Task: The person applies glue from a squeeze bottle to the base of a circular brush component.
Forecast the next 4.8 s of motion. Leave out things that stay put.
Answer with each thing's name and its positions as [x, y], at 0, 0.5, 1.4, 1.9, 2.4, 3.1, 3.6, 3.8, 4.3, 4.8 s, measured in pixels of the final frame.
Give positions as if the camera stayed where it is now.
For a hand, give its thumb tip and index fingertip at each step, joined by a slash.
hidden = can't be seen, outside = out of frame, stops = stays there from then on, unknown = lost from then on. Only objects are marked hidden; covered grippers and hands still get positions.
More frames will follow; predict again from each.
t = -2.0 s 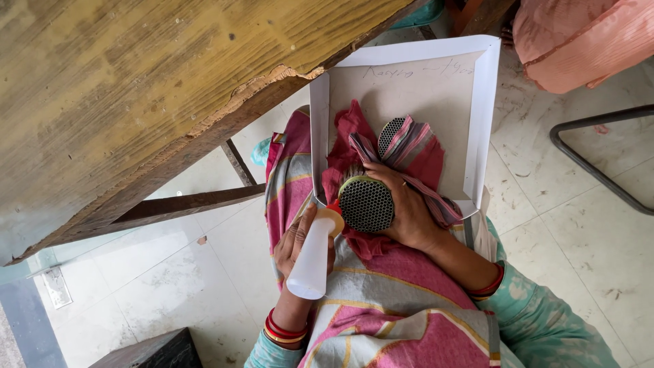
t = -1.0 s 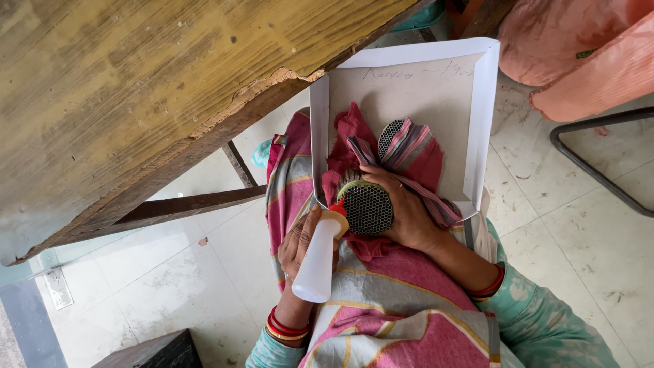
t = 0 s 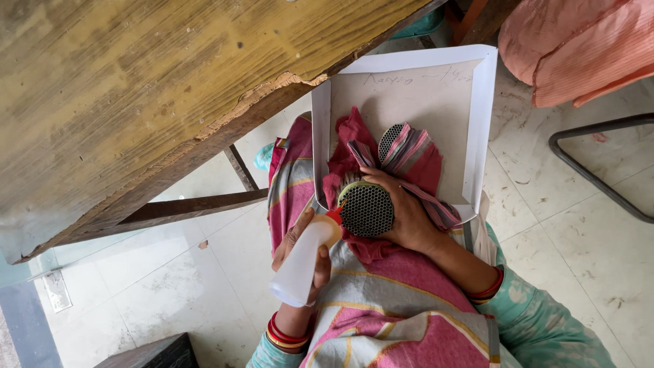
translucent squeeze bottle with red nozzle: [304, 261] [329, 254] [295, 254] [309, 263] [313, 264] [317, 264] [317, 269] [318, 264] [317, 267] [317, 271]
left hand: [318, 240]/[311, 218] [346, 230]/[332, 213] [312, 239]/[297, 212] [328, 237]/[314, 219] [331, 239]/[319, 223] [331, 240]/[320, 225] [333, 244]/[319, 225] [332, 237]/[315, 221] [334, 241]/[317, 222] [332, 244]/[318, 228]

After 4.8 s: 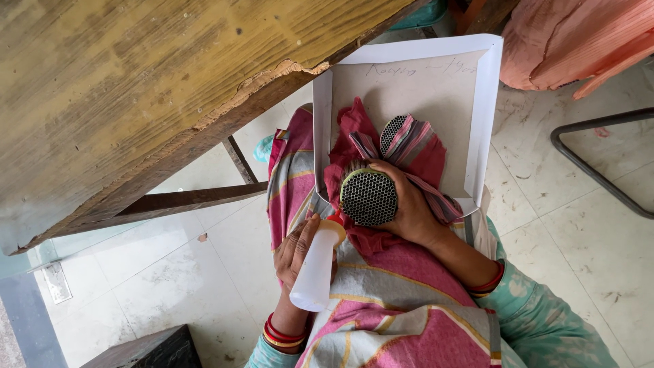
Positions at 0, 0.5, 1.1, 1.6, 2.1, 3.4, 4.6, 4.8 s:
translucent squeeze bottle with red nozzle: [317, 266] [317, 266] [318, 265] [320, 265] [320, 271] [285, 220] [322, 256] [328, 255]
round honeycomb brush with green band: [369, 195] [368, 197] [368, 195] [368, 193] [369, 193] [378, 182] stops
left hand: [333, 239]/[318, 222] [332, 237]/[317, 221] [333, 238]/[321, 226] [334, 238]/[322, 227] [336, 244]/[324, 234] [282, 219]/[313, 212] [345, 237]/[334, 218] [350, 234]/[333, 213]
right hand: [362, 221]/[375, 164] [361, 221]/[375, 165] [361, 221]/[374, 164] [361, 222]/[375, 163] [359, 221]/[376, 162] [359, 209]/[395, 155] stops

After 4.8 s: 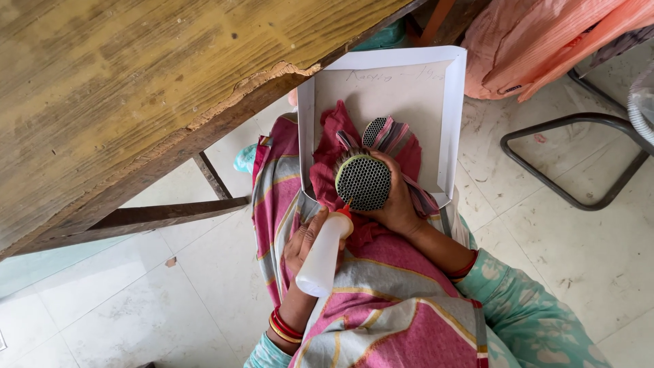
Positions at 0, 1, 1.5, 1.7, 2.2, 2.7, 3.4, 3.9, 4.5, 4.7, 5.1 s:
translucent squeeze bottle with red nozzle: [323, 254] [336, 252] [331, 256] [336, 247] [292, 154] [297, 160] [296, 162] [297, 165] [297, 173] [296, 176] [297, 206]
round honeycomb brush with green band: [363, 181] [362, 181] [361, 183] [360, 181] [389, 167] [461, 86] [498, 72] [482, 84] [398, 142] [389, 149] [369, 161]
left hand: [343, 232]/[326, 211] [349, 231]/[331, 207] [352, 236]/[332, 211] [349, 231]/[335, 211] [289, 152]/[318, 141] [298, 157]/[323, 151] [297, 158]/[322, 154] [300, 161]/[322, 156] [300, 170]/[325, 164] [298, 174]/[321, 166] [304, 199]/[306, 178]
right hand: [351, 209]/[378, 152] [352, 208]/[376, 154] [351, 209]/[375, 155] [352, 206]/[375, 153] [359, 195]/[410, 139] [404, 118]/[513, 51] [428, 104]/[561, 35] [419, 111]/[537, 51] [368, 162]/[433, 114] [361, 174]/[413, 124] [353, 186]/[387, 134]

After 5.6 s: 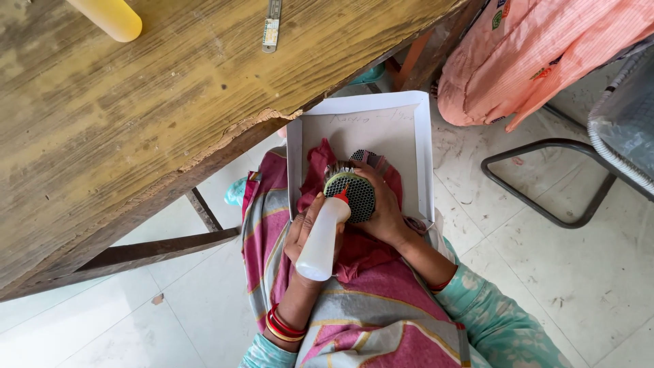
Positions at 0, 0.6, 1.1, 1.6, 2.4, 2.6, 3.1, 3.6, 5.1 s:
translucent squeeze bottle with red nozzle: [322, 238] [284, 223] [280, 224] [322, 245] [333, 251] [336, 252] [323, 260] [334, 255] [281, 226]
round honeycomb brush with green band: [349, 194] [351, 194] [354, 189] [351, 193] [350, 193] [350, 197] [351, 194] [350, 196] [380, 174]
left hand: [340, 216]/[327, 203] [300, 218]/[294, 204] [288, 220]/[297, 208] [337, 225]/[324, 209] [349, 230]/[330, 210] [350, 230]/[334, 212] [344, 238]/[328, 217] [354, 233]/[338, 216] [285, 223]/[301, 211]
right hand: [342, 214]/[358, 169] [339, 218]/[361, 167] [338, 217]/[367, 163] [343, 216]/[362, 167] [342, 214]/[361, 168] [342, 216]/[358, 172] [342, 218]/[361, 169] [343, 216]/[359, 172] [352, 196]/[406, 151]

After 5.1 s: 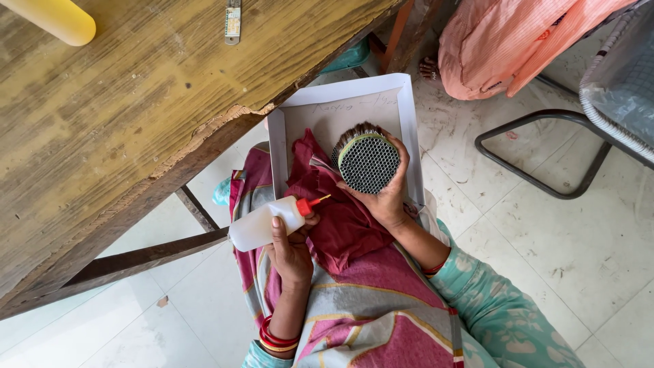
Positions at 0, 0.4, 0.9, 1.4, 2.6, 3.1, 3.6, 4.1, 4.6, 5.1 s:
translucent squeeze bottle with red nozzle: [269, 223] [308, 240] [328, 241] [338, 242] [269, 218] [271, 218] [272, 219] [304, 216] [317, 223] [323, 232]
round honeycomb brush with green band: [368, 162] [359, 167] [353, 169] [351, 171] [376, 153] [368, 156] [366, 159] [357, 167] [356, 168] [353, 171]
left hand: [272, 219]/[289, 205] [329, 229]/[313, 201] [344, 217]/[330, 203] [348, 219]/[328, 197] [270, 217]/[293, 203] [271, 217]/[294, 202] [275, 216]/[292, 202] [323, 205]/[308, 177] [332, 198]/[323, 187] [337, 204]/[329, 193]
right hand: [340, 186]/[393, 136] [334, 193]/[379, 142] [332, 196]/[373, 144] [337, 192]/[369, 147] [344, 180]/[401, 130] [340, 186]/[393, 131] [337, 187]/[388, 132] [337, 189]/[378, 140] [336, 193]/[373, 143] [337, 193]/[370, 145]

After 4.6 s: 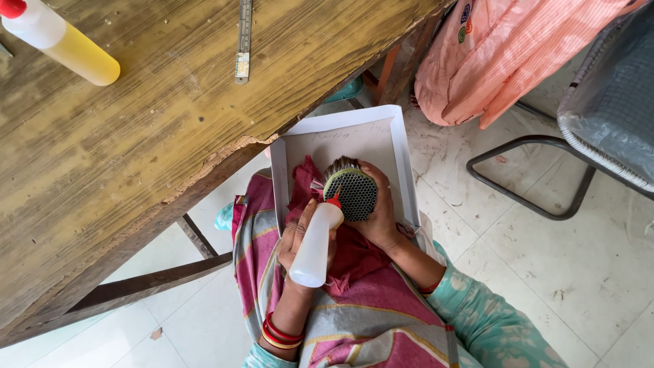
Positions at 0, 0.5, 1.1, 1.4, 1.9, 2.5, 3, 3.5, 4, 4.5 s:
translucent squeeze bottle with red nozzle: [315, 244] [320, 252] [313, 246] [308, 245] [320, 250] [323, 252] [331, 248] [278, 240] [278, 241] [285, 248]
left hand: [329, 220]/[320, 209] [333, 225]/[325, 215] [332, 223]/[320, 211] [325, 230]/[311, 210] [330, 224]/[325, 213] [334, 225]/[328, 216] [337, 225]/[324, 210] [284, 238]/[291, 222] [284, 239]/[292, 224] [297, 242]/[297, 225]
right hand: [333, 215]/[366, 168] [334, 215]/[363, 169] [334, 214]/[362, 172] [333, 217]/[362, 170] [334, 216]/[356, 173] [333, 218]/[355, 174] [336, 216]/[354, 176] [333, 216]/[369, 162] stops

